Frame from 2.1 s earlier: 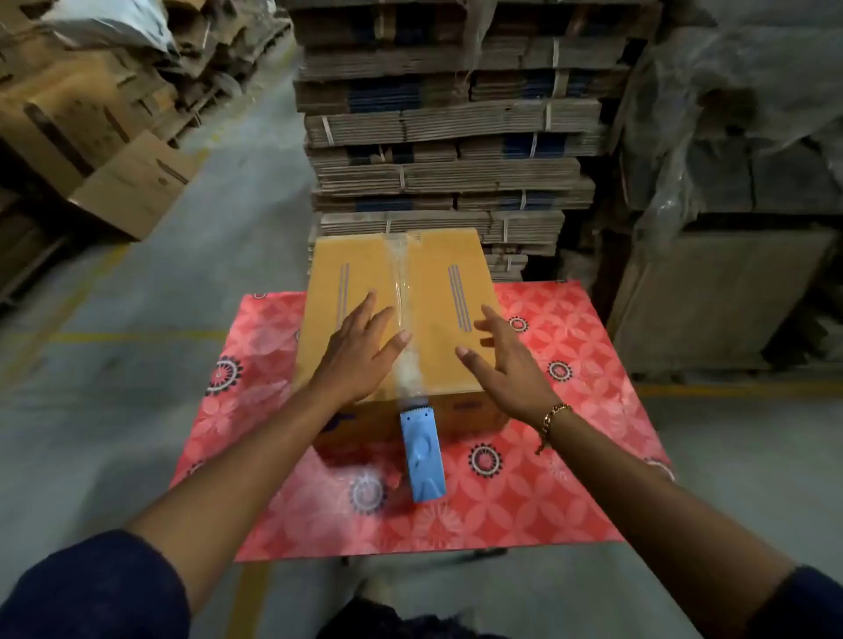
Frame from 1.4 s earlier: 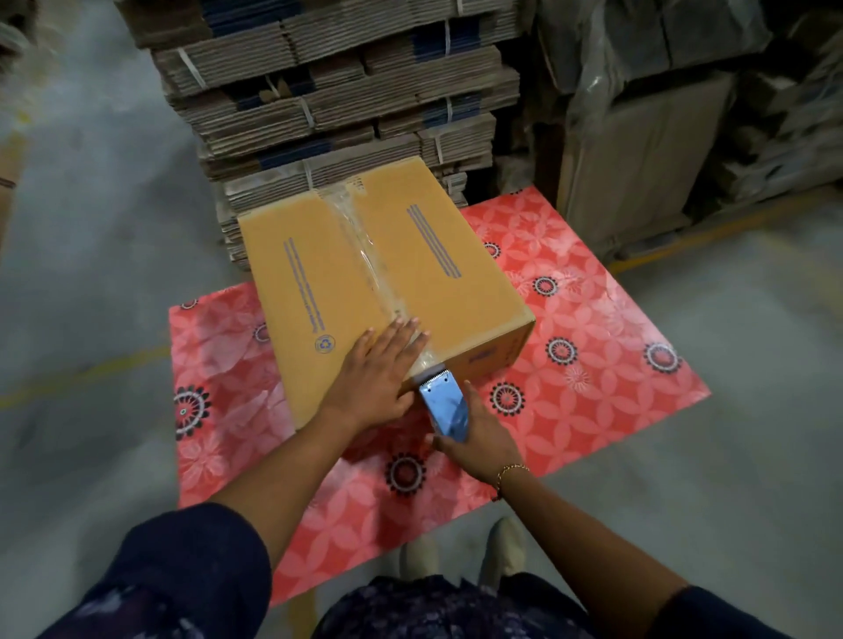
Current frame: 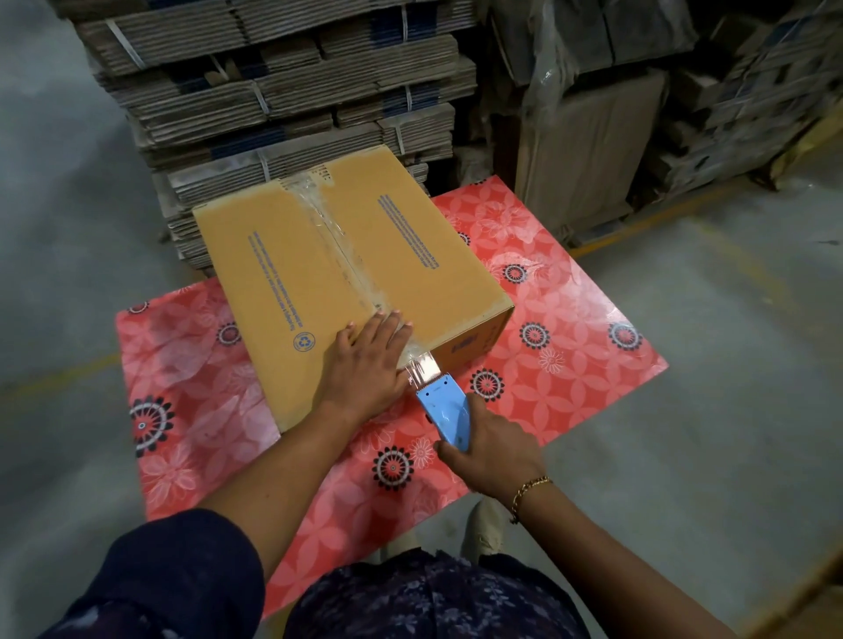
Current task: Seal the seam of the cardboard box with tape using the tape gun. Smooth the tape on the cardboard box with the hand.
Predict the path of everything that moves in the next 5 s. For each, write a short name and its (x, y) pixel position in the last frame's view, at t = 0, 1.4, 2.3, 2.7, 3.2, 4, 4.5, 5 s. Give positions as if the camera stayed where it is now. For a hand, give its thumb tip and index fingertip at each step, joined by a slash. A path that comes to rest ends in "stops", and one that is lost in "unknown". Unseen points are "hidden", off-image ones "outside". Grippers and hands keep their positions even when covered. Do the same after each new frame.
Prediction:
blue tape gun with clear tape roll: (445, 407) (470, 427) (441, 431) stops
left hand: (413, 363)/(401, 323) (407, 371)/(400, 328) (405, 372)/(400, 327) (412, 366)/(401, 325) (403, 371)/(418, 363) (392, 383)/(396, 378) (411, 376)/(396, 355) (418, 356)/(396, 323)
right hand: (439, 436)/(468, 406) (470, 456)/(480, 406) (437, 363)/(433, 373) (436, 369)/(439, 378) (435, 367)/(436, 378) (431, 363)/(431, 372) (439, 389)/(447, 381) (423, 356)/(417, 307)

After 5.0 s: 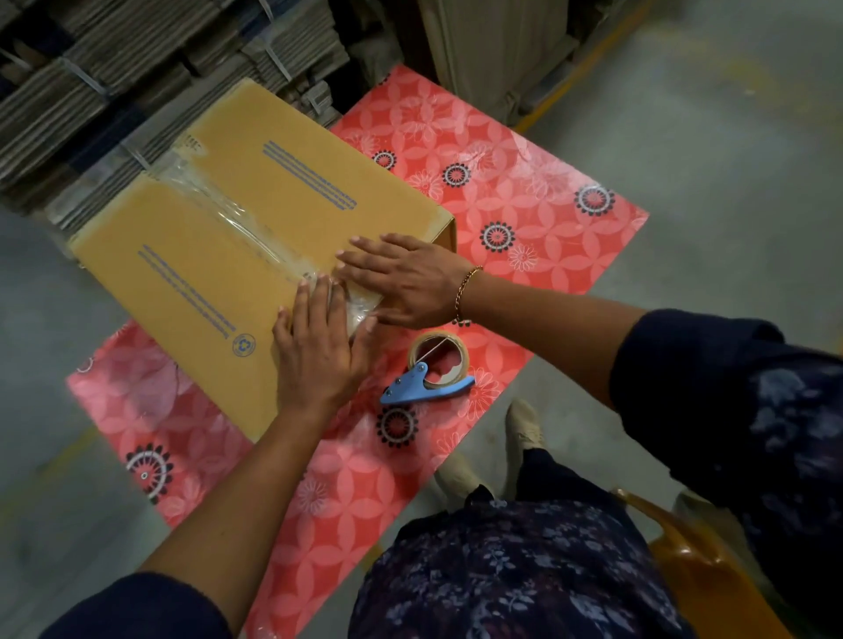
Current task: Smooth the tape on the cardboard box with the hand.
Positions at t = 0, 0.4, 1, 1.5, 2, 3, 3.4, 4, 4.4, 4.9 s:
left hand: (366, 316)/(333, 288) (366, 317)/(330, 286) (373, 346)/(332, 287) (363, 355)/(327, 284) (360, 321)/(315, 292) (370, 316)/(323, 287) (365, 336)/(323, 286) (366, 337)/(324, 285) (379, 346)/(325, 286) (368, 320)/(323, 290)
right hand: (370, 314)/(347, 263) (374, 312)/(352, 270) (390, 299)/(349, 272) (378, 328)/(353, 272) (373, 324)/(340, 275) (366, 322)/(339, 271) (377, 320)/(342, 271) (376, 314)/(344, 274) (384, 312)/(342, 275) (376, 316)/(344, 276)

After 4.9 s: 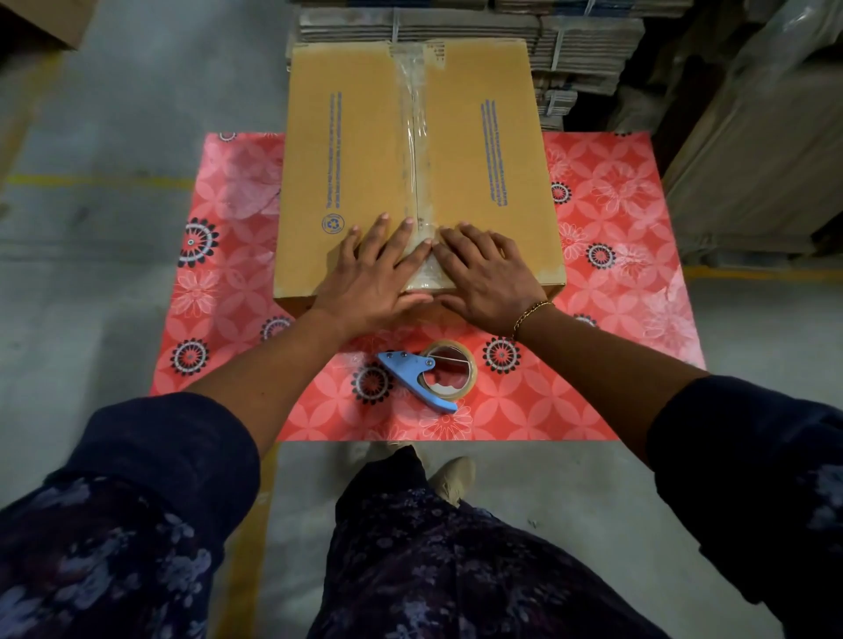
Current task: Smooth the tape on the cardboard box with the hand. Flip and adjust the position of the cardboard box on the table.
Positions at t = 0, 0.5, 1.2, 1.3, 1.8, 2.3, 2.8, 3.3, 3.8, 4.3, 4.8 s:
brown cardboard box: (416, 175) (416, 175) (416, 175) (416, 175) (413, 189) (256, 151) (251, 176) stops
blue tape gun with clear tape roll: (432, 374) (432, 374) (432, 374) (432, 374) (432, 374) (432, 374) (432, 374) (429, 373) (427, 328) (400, 183) (389, 106)
left hand: (429, 292)/(421, 240) (421, 299)/(415, 233) (378, 303)/(340, 239) (365, 284)/(312, 234) (323, 265)/(300, 254) (147, 236)/(139, 230) (160, 254)/(121, 230) (357, 318)/(364, 305) (336, 276)/(341, 289) (379, 170)/(455, 186) (377, 116)/(467, 135)
right hand: (437, 294)/(445, 245) (453, 305)/(443, 243) (490, 286)/(521, 234) (502, 274)/(539, 231) (503, 256)/(529, 252) (356, 234)/(392, 219) (359, 239)/(398, 240) (450, 379)/(466, 399) (461, 333)/(463, 326) (510, 161)/(501, 130) (439, 222)/(411, 256)

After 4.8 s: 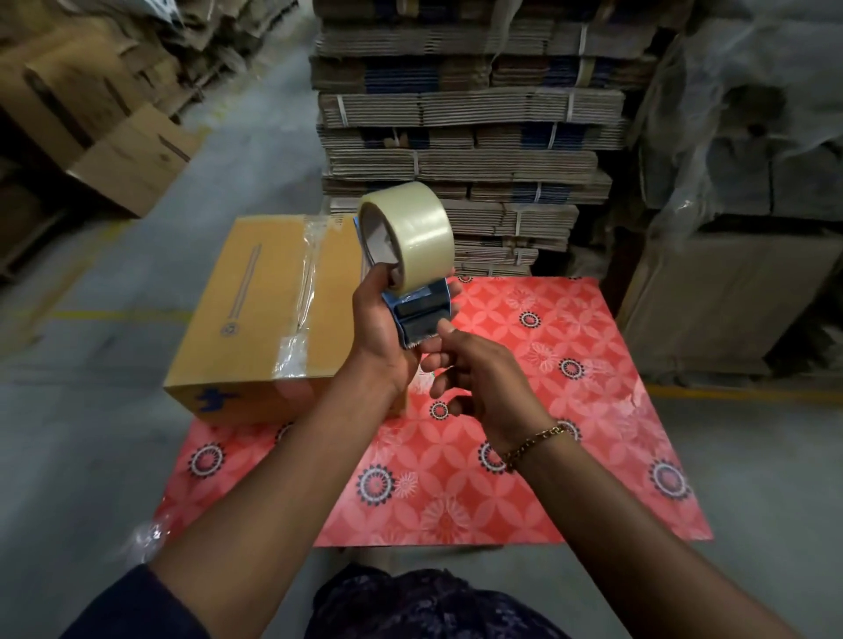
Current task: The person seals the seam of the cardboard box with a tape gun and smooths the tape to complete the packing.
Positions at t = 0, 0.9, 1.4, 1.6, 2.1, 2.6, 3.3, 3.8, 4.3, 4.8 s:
blue tape gun with clear tape roll: (407, 261) (391, 292) (383, 328) (382, 334) (376, 326) stops
left hand: (401, 266)/(454, 276) (382, 291)/(404, 297) (366, 324)/(369, 317) (356, 335)/(342, 305) (365, 386)/(367, 373) (365, 383)/(363, 383) (364, 389)/(363, 360) (371, 390)/(369, 385) (374, 379)/(369, 386) (380, 375)/(368, 382)
right hand: (439, 324)/(420, 347) (414, 377)/(413, 388) (384, 380)/(388, 392) (380, 387)/(381, 399) (379, 387)/(371, 401) (394, 398)/(400, 390) (396, 387)/(393, 382) (396, 386)/(394, 384) (402, 382)/(398, 383) (399, 371)/(407, 377)

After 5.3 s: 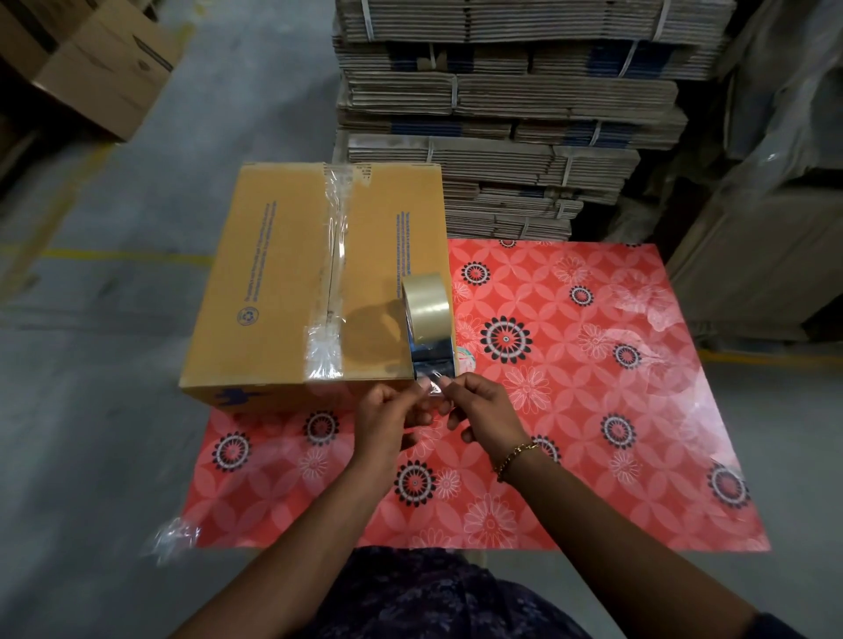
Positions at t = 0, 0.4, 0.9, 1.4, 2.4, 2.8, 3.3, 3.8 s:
blue tape gun with clear tape roll: (428, 325) (428, 325) (428, 325) (428, 325) (495, 331) (609, 361) (604, 344) (607, 343)
left hand: (424, 377)/(410, 396) (429, 379)/(438, 397) (424, 381)/(434, 404) (425, 388)/(430, 409) (456, 335)/(457, 322) (508, 352)/(492, 336) (515, 346)/(484, 342) (516, 347)/(487, 342)
right hand: (441, 380)/(444, 399) (443, 377)/(444, 400) (435, 386)/(446, 402) (452, 393)/(444, 404) (491, 340)/(505, 331) (606, 362)/(607, 370) (601, 349)/(605, 357) (613, 355)/(613, 370)

